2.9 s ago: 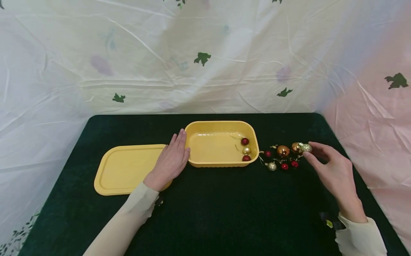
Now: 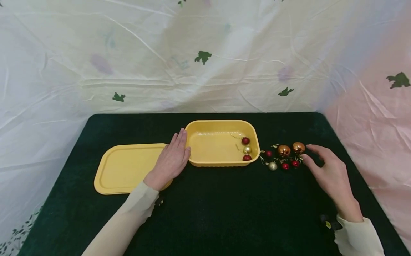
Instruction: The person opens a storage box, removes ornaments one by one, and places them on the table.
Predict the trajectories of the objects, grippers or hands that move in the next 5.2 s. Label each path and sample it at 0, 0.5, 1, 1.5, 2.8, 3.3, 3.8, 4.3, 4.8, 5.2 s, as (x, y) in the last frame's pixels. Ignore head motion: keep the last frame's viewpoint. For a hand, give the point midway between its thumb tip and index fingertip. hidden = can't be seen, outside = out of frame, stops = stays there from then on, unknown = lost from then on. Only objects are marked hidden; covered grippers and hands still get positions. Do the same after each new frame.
right hand: (305, 151) (272, 144) (257, 137) stops

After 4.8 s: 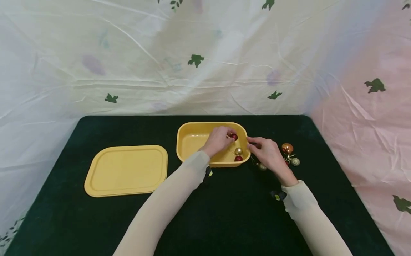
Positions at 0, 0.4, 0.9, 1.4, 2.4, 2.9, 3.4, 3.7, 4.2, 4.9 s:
small shiny red ball ornament: (234, 137) (235, 138) (238, 153) (236, 170) (234, 185) (233, 186) (236, 187) stops
left hand: (236, 137) (237, 137) (239, 153) (238, 171) (236, 185) (235, 186) (236, 184) (239, 167) (239, 146) (240, 143)

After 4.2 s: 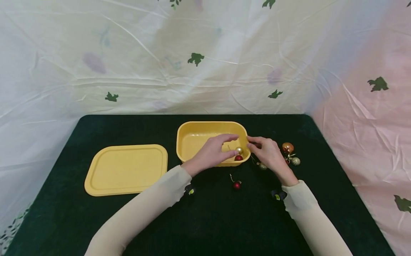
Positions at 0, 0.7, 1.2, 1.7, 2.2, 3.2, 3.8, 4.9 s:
small smooth gold ball ornament: (239, 150) (239, 150) (239, 150) (238, 150) (237, 144) (234, 140) (234, 149) (227, 174)
left hand: (239, 144) (240, 142) (242, 146) (243, 151) (241, 143) (236, 139) (236, 149) (230, 174)

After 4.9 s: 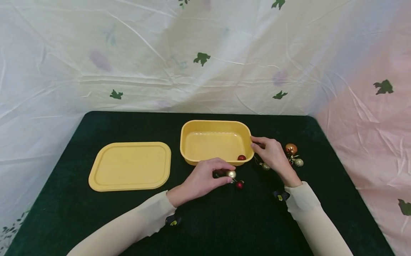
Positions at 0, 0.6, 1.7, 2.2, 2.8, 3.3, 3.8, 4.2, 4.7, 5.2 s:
small smooth gold ball ornament: (231, 174) (230, 184) (227, 185) stops
left hand: (234, 174) (232, 184) (230, 185) (230, 185) (236, 174) (238, 153) (241, 145) (242, 145) (245, 151) (246, 156)

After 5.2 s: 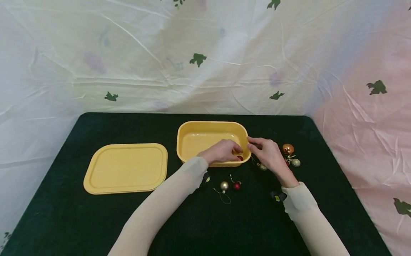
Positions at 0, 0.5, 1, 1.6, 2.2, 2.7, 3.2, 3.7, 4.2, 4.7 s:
small red ball ornament: (240, 158) (239, 158) (236, 151) (233, 145) (230, 150) (226, 159) (223, 173) (215, 184) (209, 188) (210, 188)
left hand: (244, 156) (242, 159) (239, 151) (235, 145) (233, 149) (228, 158) (225, 172) (216, 183) (211, 187) (213, 187)

